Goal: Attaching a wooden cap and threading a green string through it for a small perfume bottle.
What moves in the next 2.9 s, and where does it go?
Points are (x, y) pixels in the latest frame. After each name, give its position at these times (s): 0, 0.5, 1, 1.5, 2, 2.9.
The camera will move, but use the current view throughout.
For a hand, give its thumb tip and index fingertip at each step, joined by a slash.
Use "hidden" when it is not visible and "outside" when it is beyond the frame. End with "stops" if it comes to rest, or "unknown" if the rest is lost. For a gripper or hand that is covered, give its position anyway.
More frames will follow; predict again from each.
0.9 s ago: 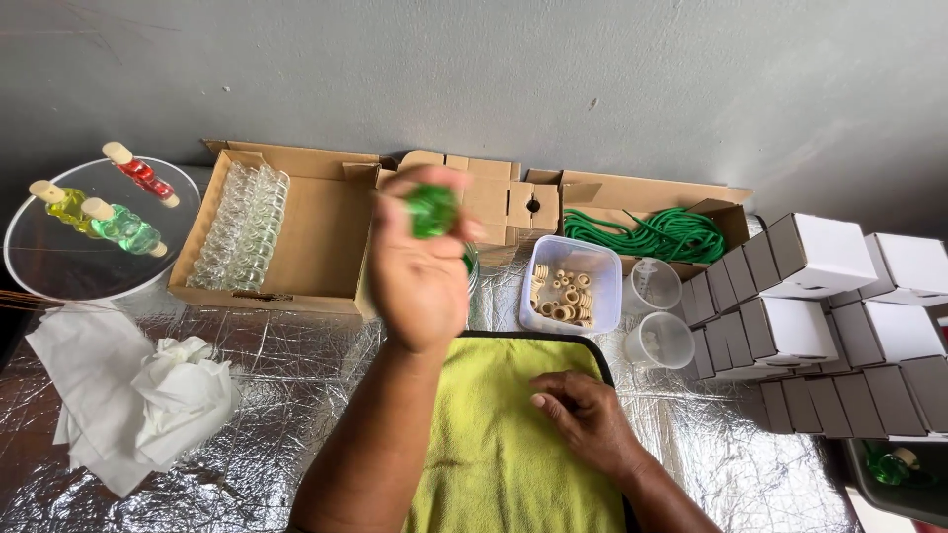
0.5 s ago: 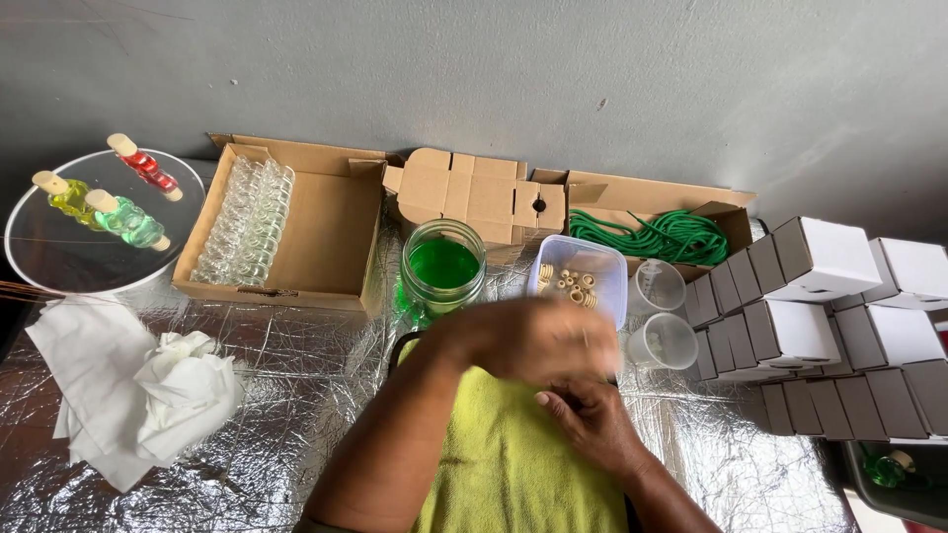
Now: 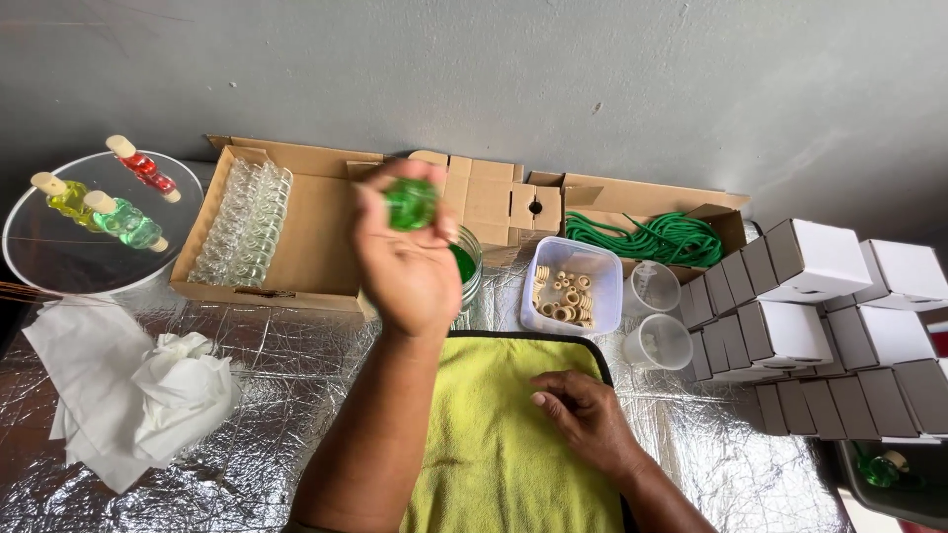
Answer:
small green perfume bottle: (409, 203) (593, 379) (382, 192) (587, 355) (468, 211) hidden
left hand: (364, 196)/(410, 174) (615, 407)/(581, 400) (335, 188)/(377, 158) (614, 380)/(603, 385) (452, 189)/(486, 191) (547, 277)/(558, 293)
right hand: (535, 398)/(530, 383) (555, 396)/(552, 416) (535, 401)/(531, 384) (536, 396)/(533, 402) (534, 399)/(530, 384) (533, 401)/(529, 385)

